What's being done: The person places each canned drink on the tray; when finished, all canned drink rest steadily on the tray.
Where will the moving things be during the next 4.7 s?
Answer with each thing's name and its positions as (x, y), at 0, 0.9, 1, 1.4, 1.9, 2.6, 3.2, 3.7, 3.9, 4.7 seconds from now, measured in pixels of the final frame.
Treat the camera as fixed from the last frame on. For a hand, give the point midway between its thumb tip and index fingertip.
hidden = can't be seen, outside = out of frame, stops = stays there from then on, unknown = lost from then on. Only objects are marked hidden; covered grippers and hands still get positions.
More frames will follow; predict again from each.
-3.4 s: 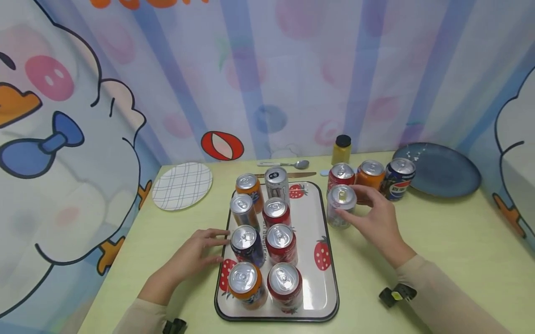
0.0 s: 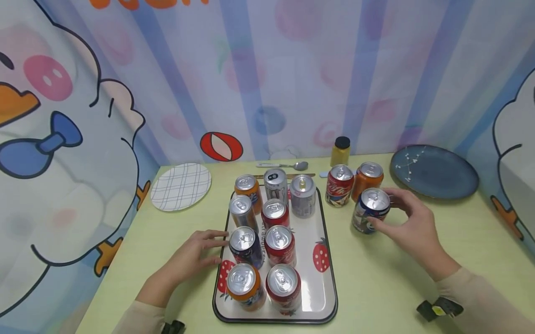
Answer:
dark blue Pepsi can: (370, 211) (307, 222) stops
orange soda can: (368, 179) (368, 179) (368, 179) (368, 179) (367, 183) (372, 194) (337, 236) (313, 252) stops
right hand: (366, 202) (306, 214) (306, 213) (318, 206) (363, 174) (366, 183) (334, 224) (308, 241) (308, 240) (337, 175)

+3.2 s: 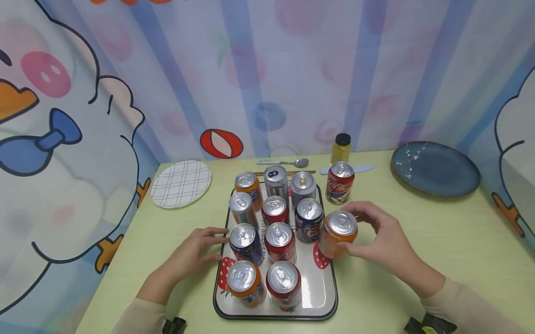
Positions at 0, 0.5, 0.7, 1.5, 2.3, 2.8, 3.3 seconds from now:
orange soda can: (338, 234) (313, 249) stops
red Coca-Cola can: (339, 183) (339, 183) (339, 183) (340, 182) (352, 202) (353, 255) (320, 282)
right hand: (335, 221) (309, 238) (308, 238) (337, 172) (346, 190) (348, 242) (318, 271)

